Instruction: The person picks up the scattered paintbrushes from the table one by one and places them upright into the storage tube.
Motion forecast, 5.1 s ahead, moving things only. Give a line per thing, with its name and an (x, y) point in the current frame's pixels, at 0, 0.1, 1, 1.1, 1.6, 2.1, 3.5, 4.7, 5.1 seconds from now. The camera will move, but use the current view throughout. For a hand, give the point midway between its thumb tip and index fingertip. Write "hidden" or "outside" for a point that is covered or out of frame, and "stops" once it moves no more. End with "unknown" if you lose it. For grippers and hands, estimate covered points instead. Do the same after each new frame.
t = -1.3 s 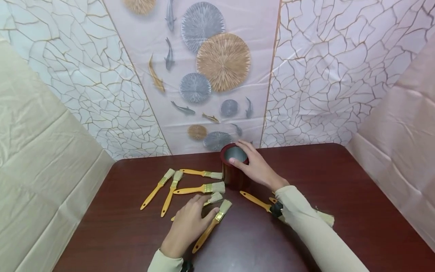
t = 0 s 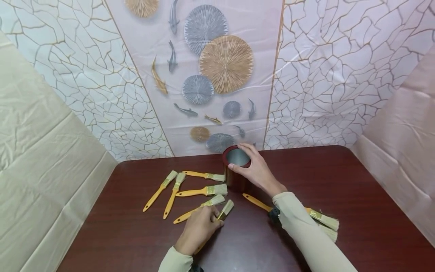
yellow-handled paintbrush: (217, 221) (217, 221) (210, 172) (212, 164) (219, 144) (224, 130) (237, 157) stops
left hand: (226, 220) (226, 218) (218, 165) (220, 157) (227, 134) (230, 123) (243, 144) (233, 143) (218, 167)

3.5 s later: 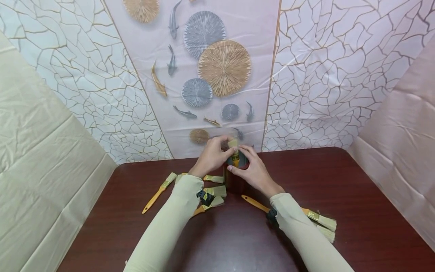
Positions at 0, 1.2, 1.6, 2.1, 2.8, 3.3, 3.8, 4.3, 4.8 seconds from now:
yellow-handled paintbrush: (203, 209) (203, 209) (203, 209) (203, 209) (201, 206) (202, 208) (203, 204) (204, 188) (207, 167)
left hand: (241, 145) (232, 144) (217, 168) (208, 194) (209, 204) (212, 209) (213, 201) (214, 182) (215, 160)

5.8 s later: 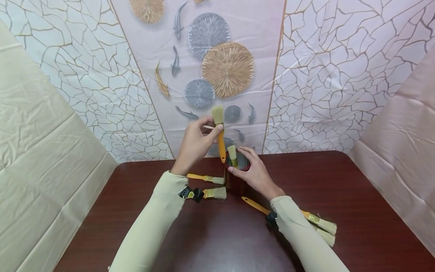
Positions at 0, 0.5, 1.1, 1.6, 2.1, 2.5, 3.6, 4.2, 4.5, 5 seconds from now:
yellow-handled paintbrush: (220, 134) (227, 138) (230, 157) stops
left hand: (226, 127) (230, 125) (234, 147) (233, 154) (231, 149) (219, 157) (180, 186) (181, 193) (181, 191) (186, 180)

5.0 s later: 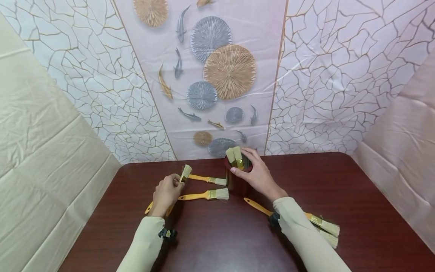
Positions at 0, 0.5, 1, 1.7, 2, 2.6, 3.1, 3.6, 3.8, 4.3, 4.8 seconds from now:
yellow-handled paintbrush: (179, 187) (189, 175) (205, 155) (230, 143) (237, 149) (242, 163) stops
left hand: (188, 181) (198, 166) (211, 148) (234, 133) (243, 135) (250, 153) (247, 155) (246, 151) (239, 147) (209, 156) (178, 167)

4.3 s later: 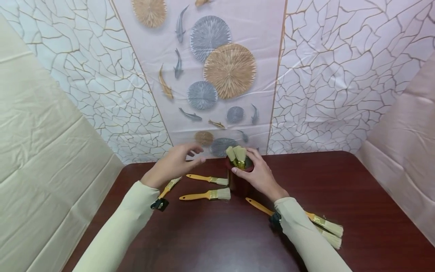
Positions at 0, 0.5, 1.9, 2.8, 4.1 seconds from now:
yellow-handled paintbrush: (164, 192) (164, 192) (165, 191) (169, 189) (204, 165)
left hand: (210, 156) (179, 167) (175, 187) (178, 185) (210, 157)

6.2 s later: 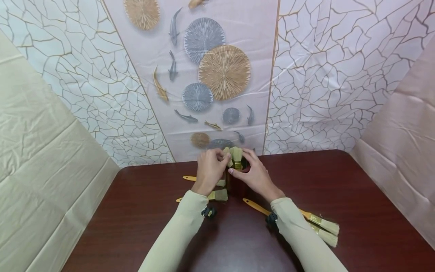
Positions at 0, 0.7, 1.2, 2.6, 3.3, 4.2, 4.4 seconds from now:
wide yellow-handled paintbrush: (210, 196) (210, 196) (210, 196) (204, 196) (205, 199) (202, 183) (204, 178)
left hand: (233, 156) (225, 155) (210, 168) (215, 194) (217, 198) (213, 174) (213, 166)

